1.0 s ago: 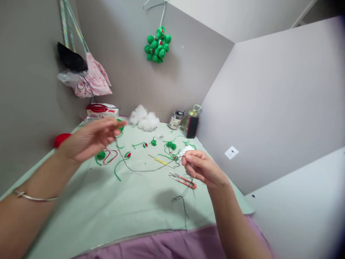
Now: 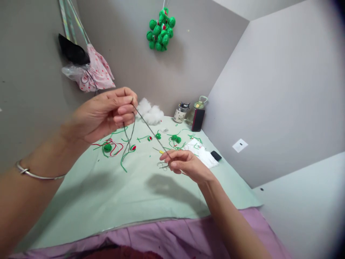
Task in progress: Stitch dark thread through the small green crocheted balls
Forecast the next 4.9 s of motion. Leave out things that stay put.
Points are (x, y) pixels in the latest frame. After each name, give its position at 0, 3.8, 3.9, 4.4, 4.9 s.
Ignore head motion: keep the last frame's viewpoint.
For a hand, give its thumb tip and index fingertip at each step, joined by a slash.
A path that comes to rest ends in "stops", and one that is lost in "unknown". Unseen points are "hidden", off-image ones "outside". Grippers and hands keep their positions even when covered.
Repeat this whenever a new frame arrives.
dark thread: (151, 131) (116, 161) (118, 162) (108, 160) (149, 149)
left hand: (135, 97)/(130, 103) (76, 126)/(70, 125) (77, 125)/(71, 125) (71, 123)/(67, 123) (91, 130)/(88, 131)
right hand: (169, 166)/(166, 162) (190, 142)/(189, 142) (176, 151)/(174, 152) (143, 186)/(143, 192) (223, 143)/(226, 146)

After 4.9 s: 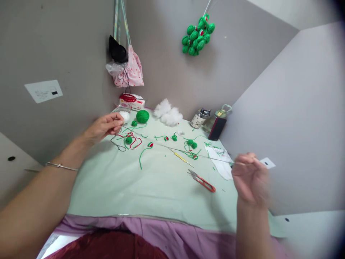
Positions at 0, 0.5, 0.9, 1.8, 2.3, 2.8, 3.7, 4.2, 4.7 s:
dark thread: (172, 149) (163, 157) (164, 162) (163, 162) (163, 163) (163, 164) (157, 159) (165, 163) (169, 163)
left hand: (124, 122)/(121, 123) (155, 139)/(150, 144) (170, 148)/(165, 153) (167, 152)/(169, 155) (166, 155)/(160, 156) (169, 154)/(160, 153) (161, 144)/(153, 143) (164, 150)/(158, 144) (165, 149)/(160, 152)
right hand: (253, 159)/(255, 163) (221, 158)/(217, 158) (169, 152)/(167, 155) (169, 154)/(166, 159) (170, 155)/(169, 161) (171, 152)/(168, 158) (169, 154)/(167, 145) (167, 153)/(167, 159) (176, 148)/(175, 153)

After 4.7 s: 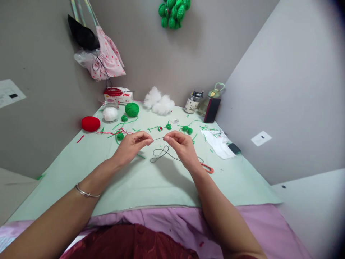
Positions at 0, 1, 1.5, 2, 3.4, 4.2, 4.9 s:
dark thread: (161, 153) (159, 154) (159, 156) (157, 150) (151, 154) (159, 154) (160, 155)
thin metal sewing needle: hidden (156, 146) hidden hidden hidden (156, 135) hidden
left hand: (154, 140)/(151, 143) (157, 146)/(151, 148) (156, 142)/(148, 141) (129, 121)/(122, 118) (160, 132)/(163, 132) (153, 129)/(152, 134) (159, 144)/(151, 145)
right hand: (165, 136)/(166, 142) (158, 144)/(159, 150) (156, 146)/(159, 153) (174, 140)/(170, 142) (162, 135)/(163, 137) (158, 142)/(156, 143) (161, 140)/(161, 145)

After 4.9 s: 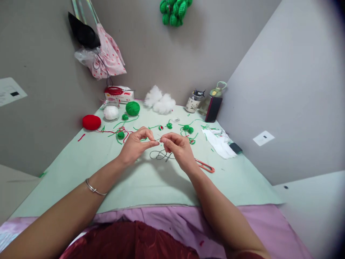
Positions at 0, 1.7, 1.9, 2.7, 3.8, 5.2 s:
dark thread: (161, 154) (188, 174) (185, 178) (175, 175) (171, 171) (169, 171)
small green crocheted ball: (191, 130) (191, 130) (191, 130) (191, 131) (164, 142) (158, 138)
thin metal sewing needle: hidden hidden hidden hidden (169, 140) (162, 143)
left hand: (159, 143)/(152, 143) (95, 110)/(93, 123) (123, 115)/(118, 113) (163, 139)/(162, 139) (162, 144)/(162, 139) (160, 139)/(159, 135)

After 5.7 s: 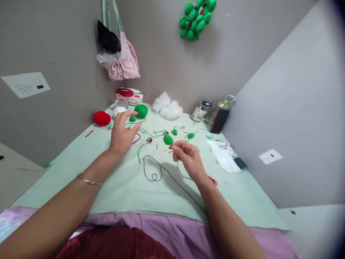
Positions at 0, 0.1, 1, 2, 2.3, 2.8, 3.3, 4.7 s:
small green crocheted ball: (168, 140) (165, 140) (162, 140) (159, 139) (159, 139) (164, 143) (165, 148) (163, 145)
left hand: (143, 124)/(139, 118) (151, 129)/(149, 121) (164, 140)/(164, 138) (160, 134)/(160, 138) (161, 134)/(159, 139) (167, 147)/(167, 141) (170, 156)/(165, 147) (167, 150)/(167, 144)
right hand: (172, 146)/(170, 151) (169, 147)/(167, 151) (169, 152)/(163, 150) stops

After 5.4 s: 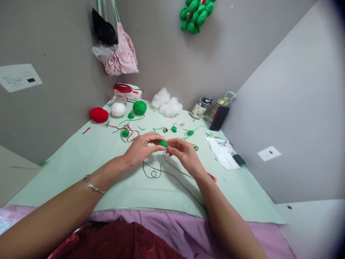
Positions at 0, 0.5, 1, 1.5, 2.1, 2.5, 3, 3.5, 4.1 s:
dark thread: (170, 173) (168, 173) (171, 175) (149, 162) (181, 128) (181, 143) (173, 147) (161, 152) (174, 147)
small green crocheted ball: (163, 144) (158, 153) (159, 149) (151, 137) (146, 136) (148, 135) (158, 140) (155, 136) (159, 146)
left hand: (166, 148)/(167, 144) (159, 157)/(160, 155) (164, 151)/(166, 148) (156, 135)/(158, 134) (150, 132)/(150, 137) (151, 130)/(151, 137) (162, 134)/(158, 139) (158, 131)/(155, 137) (162, 142)/(160, 146)
right hand: (167, 147)/(166, 144) (164, 153)/(164, 154) (188, 128)/(187, 129) (217, 121)/(221, 121) (223, 126)/(228, 132) (235, 127)/(232, 128) (156, 145)/(159, 149) (159, 170)/(155, 177) (188, 131)/(186, 140)

